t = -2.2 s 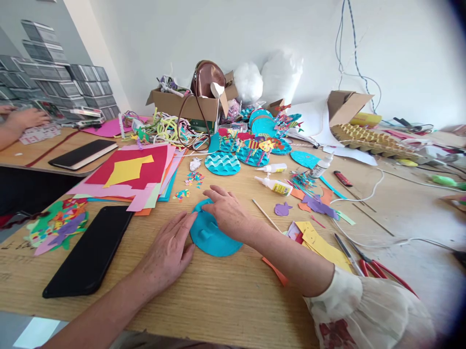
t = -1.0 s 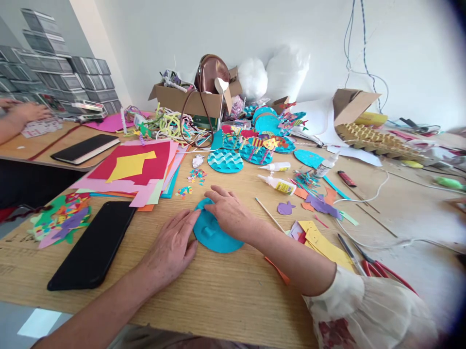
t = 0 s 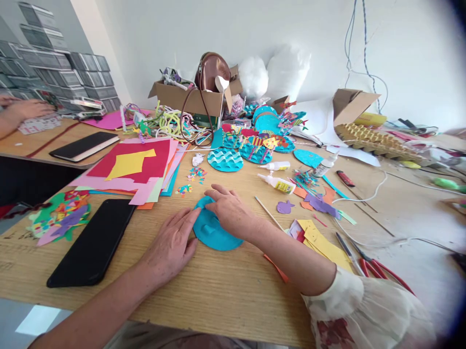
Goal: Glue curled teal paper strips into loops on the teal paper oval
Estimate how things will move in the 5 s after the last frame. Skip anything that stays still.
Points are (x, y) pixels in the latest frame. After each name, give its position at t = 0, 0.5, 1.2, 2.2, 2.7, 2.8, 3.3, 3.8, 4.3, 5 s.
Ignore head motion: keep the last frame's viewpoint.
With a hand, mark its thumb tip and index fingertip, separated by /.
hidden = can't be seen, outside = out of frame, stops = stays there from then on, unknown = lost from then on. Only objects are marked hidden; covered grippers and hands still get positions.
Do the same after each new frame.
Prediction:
left hand: (192, 235)/(201, 210) (192, 234)/(203, 211) (192, 235)/(202, 211) (192, 234)/(202, 211) (193, 234)/(203, 211) (193, 235)/(203, 211) (192, 235)/(203, 211) (193, 234)/(202, 210) (183, 227)/(195, 206) (193, 207)/(207, 204)
right hand: (210, 211)/(208, 215) (232, 198)/(220, 202) (223, 205)/(218, 210) (238, 199)/(225, 200) (236, 199)/(225, 200) (237, 199)/(225, 201) (240, 200)/(226, 202) (242, 198)/(228, 198) (248, 243)/(248, 248) (248, 248)/(245, 250)

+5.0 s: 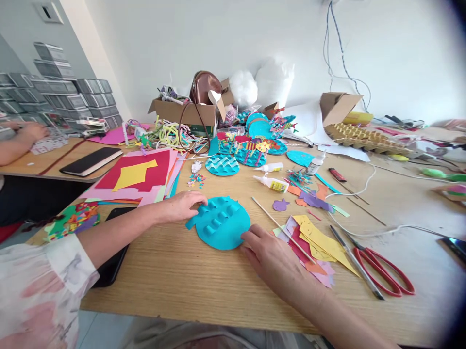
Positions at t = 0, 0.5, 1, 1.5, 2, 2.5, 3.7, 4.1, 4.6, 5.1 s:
teal paper oval with looped strips: (222, 222) (223, 227) (225, 232) (224, 230) stops
left hand: (194, 211)/(207, 207) (190, 215)/(205, 211) (187, 235)/(202, 238) (201, 265)/(218, 258) (205, 271)/(224, 258) (210, 271)/(226, 259) (210, 271)/(226, 259) (210, 275)/(223, 261) (214, 277)/(224, 260) (214, 277)/(223, 260)
right hand: (246, 244)/(244, 247) (250, 233)/(244, 236) (255, 234)/(250, 234) (254, 219)/(242, 218) (254, 265)/(241, 259) (255, 268)/(240, 254) (255, 264)/(240, 248) (243, 268)/(229, 249) (237, 266)/(227, 254) (235, 263)/(226, 251)

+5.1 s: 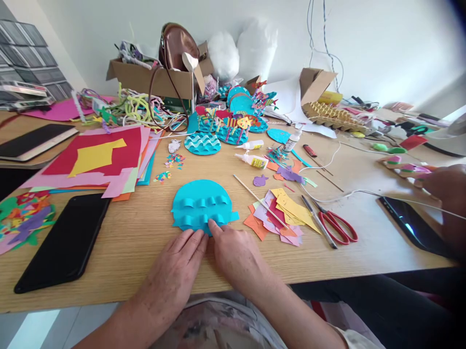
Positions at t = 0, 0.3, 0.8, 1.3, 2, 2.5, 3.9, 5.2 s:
left hand: (197, 253)/(206, 236) (194, 253)/(206, 237) (192, 251)/(208, 235) (192, 252)/(208, 237) (191, 253)/(208, 237) (186, 255)/(202, 239) (157, 233)/(179, 222) (165, 230)/(181, 222)
right hand: (218, 237)/(209, 228) (220, 236)/(212, 226) (233, 232)/(223, 226) (228, 230)/(219, 222) (237, 228)/(226, 221) (212, 243)/(201, 230) (208, 250)/(193, 232) (206, 248)/(193, 235)

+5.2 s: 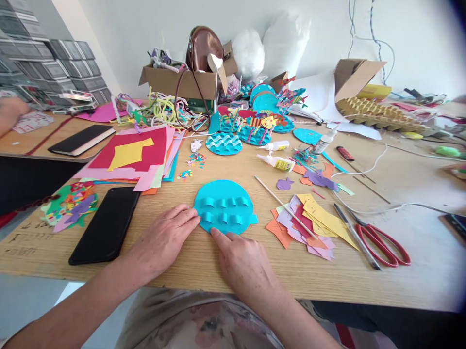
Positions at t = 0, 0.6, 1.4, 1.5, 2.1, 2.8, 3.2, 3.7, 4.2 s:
left hand: (186, 226)/(201, 220) (192, 245)/(215, 237) (209, 255)/(226, 241) (209, 255)/(226, 241) (210, 254)/(223, 241) (213, 249)/(227, 238) (212, 249)/(226, 239) stops
right hand: (225, 248)/(212, 234) (233, 250)/(219, 229) (225, 242)/(214, 228) (225, 240)/(214, 228) (225, 242)/(213, 225) (235, 243)/(228, 227) (234, 240)/(227, 228) (255, 240)/(245, 225) (251, 240)/(242, 230)

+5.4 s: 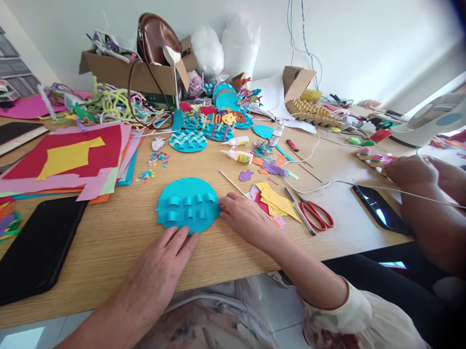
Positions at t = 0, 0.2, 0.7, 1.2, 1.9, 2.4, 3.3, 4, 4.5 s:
left hand: (173, 250)/(196, 236) (173, 250)/(196, 236) (171, 250)/(196, 236) (171, 249)/(196, 234) (192, 238)/(210, 220) (198, 230)/(210, 216) stops
right hand: (221, 213)/(222, 212) (223, 211)/(220, 211) (223, 213)/(214, 212) (224, 214)/(218, 213) (223, 213)/(218, 209) (226, 213)/(217, 208) (224, 209)/(220, 209) (222, 211)/(213, 209) (224, 211)/(211, 208)

